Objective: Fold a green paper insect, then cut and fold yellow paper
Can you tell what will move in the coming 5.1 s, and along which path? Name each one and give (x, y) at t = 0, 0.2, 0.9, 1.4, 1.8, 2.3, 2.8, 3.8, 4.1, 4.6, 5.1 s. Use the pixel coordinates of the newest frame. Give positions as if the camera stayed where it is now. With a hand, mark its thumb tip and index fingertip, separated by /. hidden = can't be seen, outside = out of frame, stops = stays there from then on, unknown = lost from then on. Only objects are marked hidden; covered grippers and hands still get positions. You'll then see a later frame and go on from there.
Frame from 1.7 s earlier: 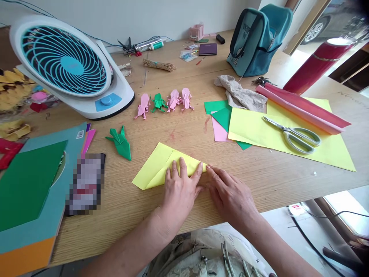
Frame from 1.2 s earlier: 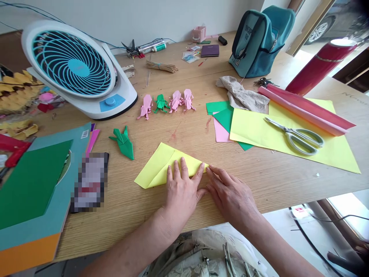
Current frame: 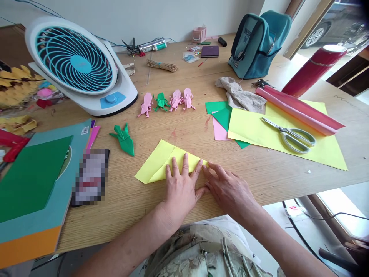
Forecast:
folded yellow paper: (169, 162) (168, 161) (165, 161) (164, 162) (165, 162) (167, 163) (168, 163) (170, 162) (170, 161) (174, 161) (180, 161)
left hand: (205, 188)/(202, 159) (204, 187)/(200, 160) (196, 187)/(190, 163) (194, 185)/(188, 162) (189, 185)/(179, 164) (169, 194)/(156, 174) (166, 196)/(153, 176) (192, 168)/(186, 154) (188, 167)/(183, 148) (162, 155)/(152, 151) (160, 149)/(155, 138)
right hand: (209, 182)/(201, 169) (209, 182)/(203, 168) (194, 178)/(193, 174) (183, 183)/(178, 160) (182, 186)/(180, 161) (182, 187)/(180, 162) (184, 182)/(188, 157) (213, 182)/(219, 157) (207, 173)/(209, 149) (188, 150)/(184, 141) (184, 154)/(187, 154)

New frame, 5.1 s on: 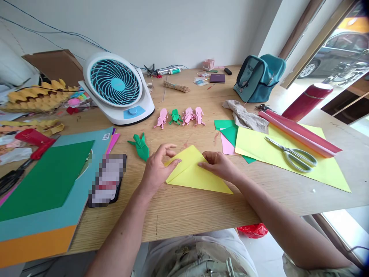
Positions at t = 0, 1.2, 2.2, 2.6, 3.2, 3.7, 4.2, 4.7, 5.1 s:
folded yellow paper: (194, 170) (191, 157) (189, 159) (193, 164) (196, 177) (201, 183) (219, 196) (219, 199) (220, 195)
white-handled scissors: (292, 155) (292, 155) (292, 155) (291, 153) (298, 155) (293, 223) outside outside outside
left hand: (177, 157)/(174, 147) (173, 150)/(168, 159) (184, 159)/(184, 157) (190, 164)/(190, 162) (190, 173)/(193, 156) (216, 227)/(206, 189) (218, 224)/(227, 204) (217, 228)/(226, 208) (218, 218)/(224, 200)
right hand: (198, 164)/(199, 164) (202, 157)/(198, 160) (198, 160)/(200, 170) (293, 150)/(292, 146) (297, 160)/(302, 157) (293, 237)/(282, 228) outside outside outside

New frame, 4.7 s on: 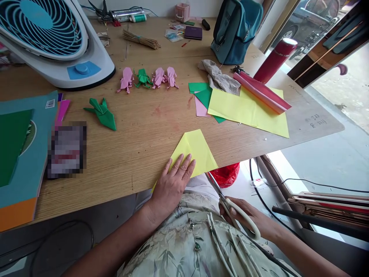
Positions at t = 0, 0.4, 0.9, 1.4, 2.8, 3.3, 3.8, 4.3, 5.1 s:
folded yellow paper: (190, 155) (191, 151) (192, 151) (192, 153) (191, 153) (189, 157) (185, 160) (183, 157) (178, 148)
white-handled scissors: (229, 206) (228, 205) (219, 193) (217, 192) (216, 193) (217, 192) (218, 196) (216, 195) (221, 195)
left hand: (188, 177)/(196, 162) (188, 169)/(194, 155) (191, 170)/(197, 156) (198, 175)/(198, 159) (196, 178)/(200, 169) (179, 191)/(183, 192) (170, 185)/(177, 192) (192, 177)/(198, 178) (172, 158)/(169, 150)
right hand: (228, 209)/(225, 222) (225, 208)/(224, 220) (213, 194)/(214, 207) (210, 191)/(213, 205) (209, 194)/(216, 206) (213, 192)/(208, 202) (213, 198)/(209, 205) (211, 195)/(207, 203) (218, 191)/(211, 204)

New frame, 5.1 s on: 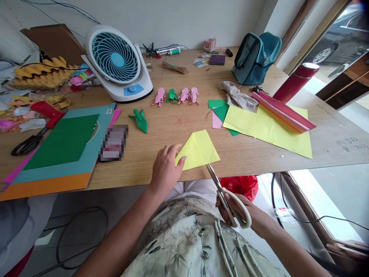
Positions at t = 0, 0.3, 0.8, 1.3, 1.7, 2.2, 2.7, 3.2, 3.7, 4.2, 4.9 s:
folded yellow paper: (193, 152) (198, 152) (201, 155) (197, 141) (189, 136) (190, 143) stops
white-handled scissors: (225, 196) (227, 198) (229, 197) (227, 187) (215, 182) (210, 180) stops
left hand: (187, 159)/(185, 153) (193, 155)/(184, 145) (201, 155)/(191, 140) (198, 137)/(198, 140) (188, 132)/(193, 134) (189, 136)/(193, 139) stops
right hand: (224, 194)/(217, 208) (225, 199)/(219, 209) (228, 198)/(219, 204) (223, 189)/(217, 197) (210, 182)/(206, 187) (204, 181)/(208, 193) stops

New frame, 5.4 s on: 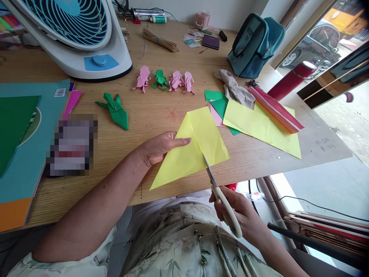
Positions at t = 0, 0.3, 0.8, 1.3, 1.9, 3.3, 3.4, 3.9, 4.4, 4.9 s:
folded yellow paper: (193, 148) (193, 149) (194, 151) (193, 149) (192, 151) (192, 156) (193, 156) (192, 158) stops
white-handled scissors: (218, 193) (218, 193) (217, 191) (216, 188) (215, 189) (213, 184) stops
left hand: (195, 142)/(198, 145) (196, 144)/(197, 145) (197, 152)/(199, 147) (197, 152)/(199, 148) (196, 142)/(197, 146) (197, 146)/(197, 151) (197, 146)/(197, 150) (198, 146)/(199, 149) (198, 149)/(198, 152) (198, 149)/(200, 152)
right hand: (213, 198)/(213, 208) (213, 198)/(212, 207) (211, 196)/(213, 208) (210, 193)/(213, 206) (210, 196)/(213, 207) (208, 191)/(211, 202) (208, 191)/(211, 202) (207, 191)/(211, 203) (203, 193)/(207, 202) (201, 188)/(208, 200)

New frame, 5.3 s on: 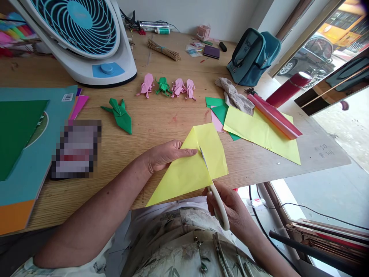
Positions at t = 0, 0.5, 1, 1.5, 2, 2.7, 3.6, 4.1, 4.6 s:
folded yellow paper: (193, 165) (193, 165) (191, 166) (191, 168) (190, 169) (190, 174) (191, 176) stops
left hand: (200, 154)/(201, 158) (202, 150)/(202, 157) (202, 147)/(198, 158) (203, 149)/(200, 158) (198, 147)/(198, 157) (204, 152)/(200, 162) (202, 145)/(195, 159) stops

